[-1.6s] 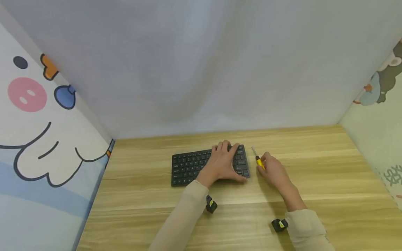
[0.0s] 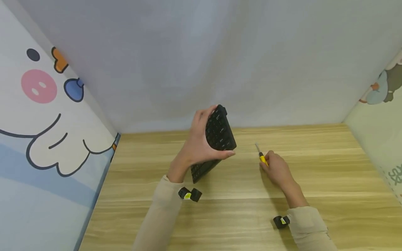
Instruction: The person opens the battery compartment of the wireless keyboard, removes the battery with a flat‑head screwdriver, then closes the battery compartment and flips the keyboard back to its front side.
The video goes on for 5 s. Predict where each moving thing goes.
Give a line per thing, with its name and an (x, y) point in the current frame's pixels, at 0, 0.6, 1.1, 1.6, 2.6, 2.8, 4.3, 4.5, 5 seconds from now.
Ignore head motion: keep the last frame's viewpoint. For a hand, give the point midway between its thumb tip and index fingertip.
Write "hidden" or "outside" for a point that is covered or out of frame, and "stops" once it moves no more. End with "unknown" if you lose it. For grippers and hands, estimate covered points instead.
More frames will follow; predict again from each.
black wireless keyboard: (211, 145) (208, 145) (210, 146) (213, 147) (215, 147) (214, 146) (208, 154) (208, 156) (206, 162)
left hand: (224, 128) (208, 124) (205, 127) (207, 127) (205, 126) (202, 126) (175, 149) (174, 153) (172, 159)
right hand: (257, 160) (257, 159) (255, 152) (231, 157) (219, 169) (221, 168) (238, 160) (237, 159) (234, 159)

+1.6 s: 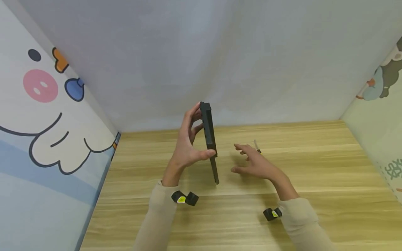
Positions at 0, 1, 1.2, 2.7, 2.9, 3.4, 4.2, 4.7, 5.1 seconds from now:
black wireless keyboard: (210, 143) (213, 144) (212, 144) (207, 152) (207, 154) (205, 159) (205, 163) stops
left hand: (204, 124) (203, 123) (199, 123) (174, 146) (173, 150) (172, 157) (174, 162) stops
right hand: (229, 155) (218, 166) (220, 165) (236, 157) (236, 157) (233, 156) (231, 159) stops

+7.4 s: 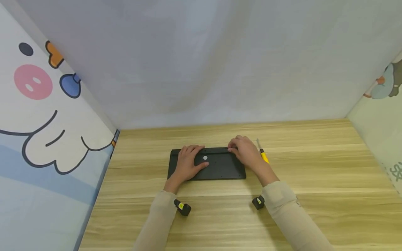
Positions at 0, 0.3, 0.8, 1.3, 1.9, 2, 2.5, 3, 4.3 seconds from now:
right hand: (224, 148) (225, 148) (225, 147) (225, 147) (224, 148) (225, 148) (226, 143) (226, 141) (228, 141)

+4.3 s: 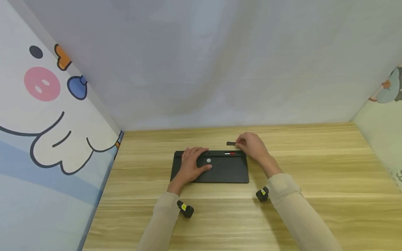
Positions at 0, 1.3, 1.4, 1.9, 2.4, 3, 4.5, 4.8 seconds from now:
yellow-handled screwdriver: (268, 159) (268, 159) (268, 159) (267, 159) (267, 156) (269, 153) (258, 149) (254, 149)
right hand: (232, 143) (253, 150) (255, 151) (260, 155) (261, 156) (262, 153) (247, 148) (243, 150)

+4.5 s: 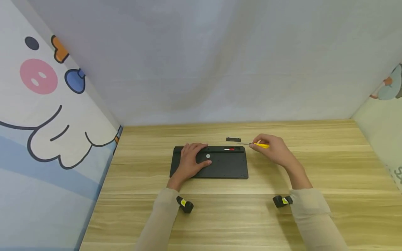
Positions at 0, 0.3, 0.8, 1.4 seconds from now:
yellow-handled screwdriver: (258, 145) (254, 145) (250, 146) (243, 144)

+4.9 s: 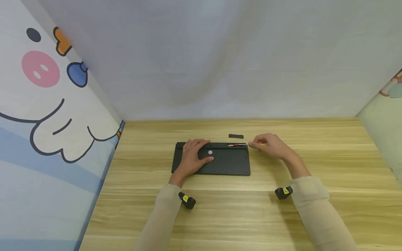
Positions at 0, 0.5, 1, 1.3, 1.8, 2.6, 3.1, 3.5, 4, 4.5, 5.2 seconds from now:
yellow-handled screwdriver: hidden (256, 143) (256, 144) (256, 146) (257, 146) (261, 144) (269, 146) (272, 148) (275, 157) (276, 158) (276, 161)

